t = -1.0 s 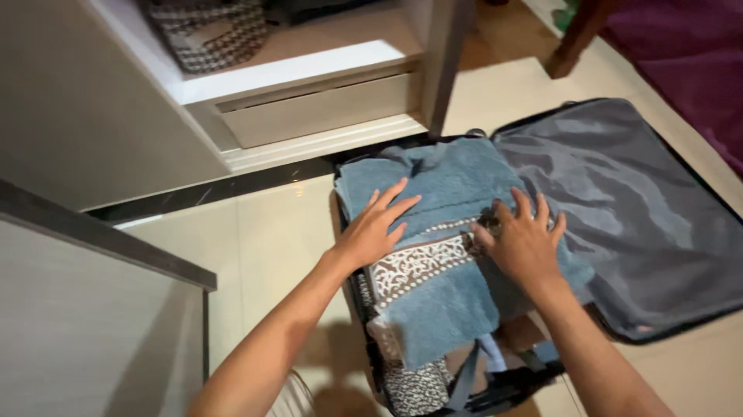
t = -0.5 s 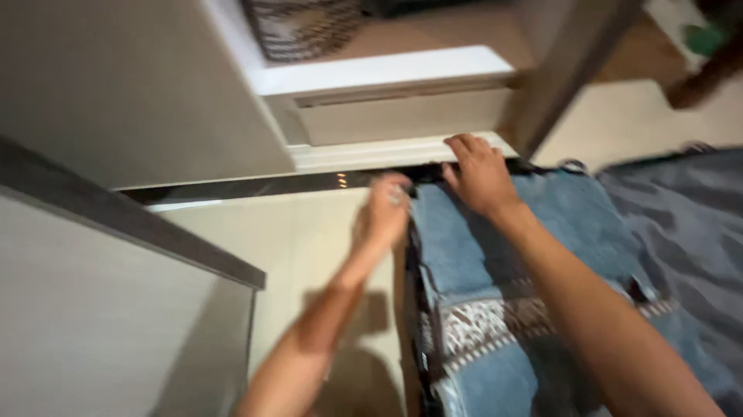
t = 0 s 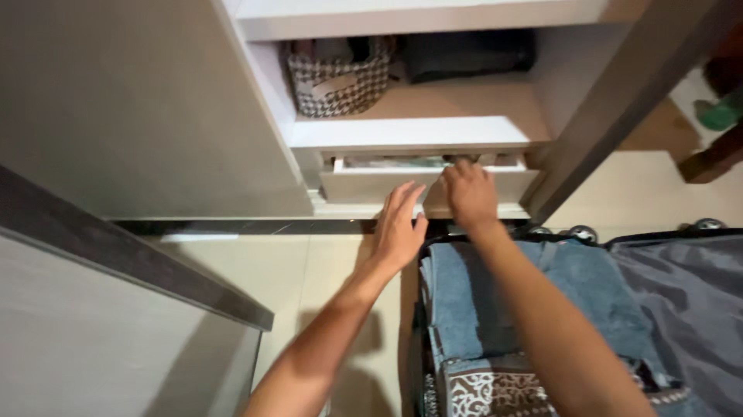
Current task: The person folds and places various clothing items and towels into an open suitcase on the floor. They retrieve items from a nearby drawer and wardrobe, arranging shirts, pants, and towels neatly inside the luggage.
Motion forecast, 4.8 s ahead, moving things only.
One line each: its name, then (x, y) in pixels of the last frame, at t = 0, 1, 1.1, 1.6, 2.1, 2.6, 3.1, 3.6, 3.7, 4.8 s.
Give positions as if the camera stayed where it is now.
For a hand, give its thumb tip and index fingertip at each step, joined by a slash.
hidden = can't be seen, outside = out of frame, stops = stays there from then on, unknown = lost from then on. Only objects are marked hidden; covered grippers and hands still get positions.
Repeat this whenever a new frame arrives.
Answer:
beige wooden drawer: (427, 186) (431, 217) stops
translucent plastic bag of toiletries: hidden (390, 176) (392, 178) (426, 159) (549, 123) (671, 163) (665, 170) (652, 204) (653, 204) outside
white lotion bottle and colorful toothbrushes: hidden (468, 175) (468, 175) (468, 175) (483, 168) (465, 165) (460, 166) (450, 165) (451, 162) (484, 235)
left hand: (420, 213)/(421, 185) (406, 220)/(416, 202) (404, 219)/(419, 199) (416, 186)/(403, 163) (466, 181)/(482, 157) (489, 186)/(501, 165) (485, 183)/(494, 159) (488, 186)/(503, 152) (486, 184)/(502, 153) (512, 213)/(512, 179)
right hand: (443, 182)/(448, 175) (426, 200)/(440, 176) (427, 199)/(436, 179) (458, 161)/(456, 153) (607, 120)/(604, 116) outside outside (733, 214)/(718, 205) (734, 217)/(722, 207) outside

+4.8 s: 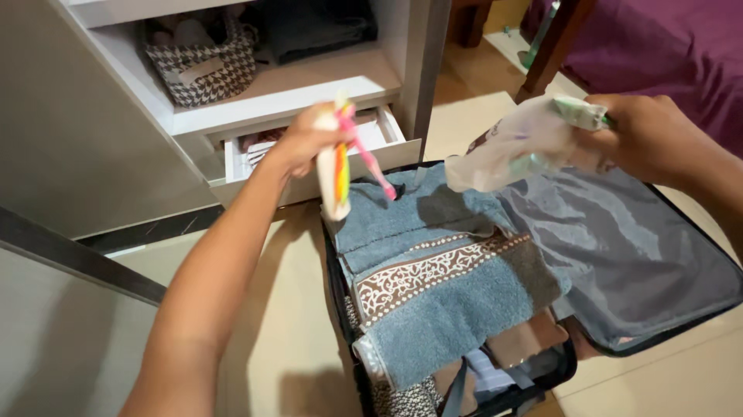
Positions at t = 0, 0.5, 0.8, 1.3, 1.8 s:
beige wooden drawer: (316, 176) (312, 170) (296, 144) (311, 137) (311, 137)
translucent plastic bag of toiletries: (525, 144) (533, 183) (539, 197) (684, 254) outside
white lotion bottle and colorful toothbrushes: (338, 160) (290, 176) (281, 158) (298, 130) outside
left hand: (349, 136)/(347, 114) (289, 152)/(286, 136) (280, 135)/(269, 120) (299, 106)/(281, 87) outside/(701, 414)
right hand: (578, 141)/(582, 126) (582, 183)/(586, 173) (588, 194)/(594, 190) (713, 262)/(712, 259) outside

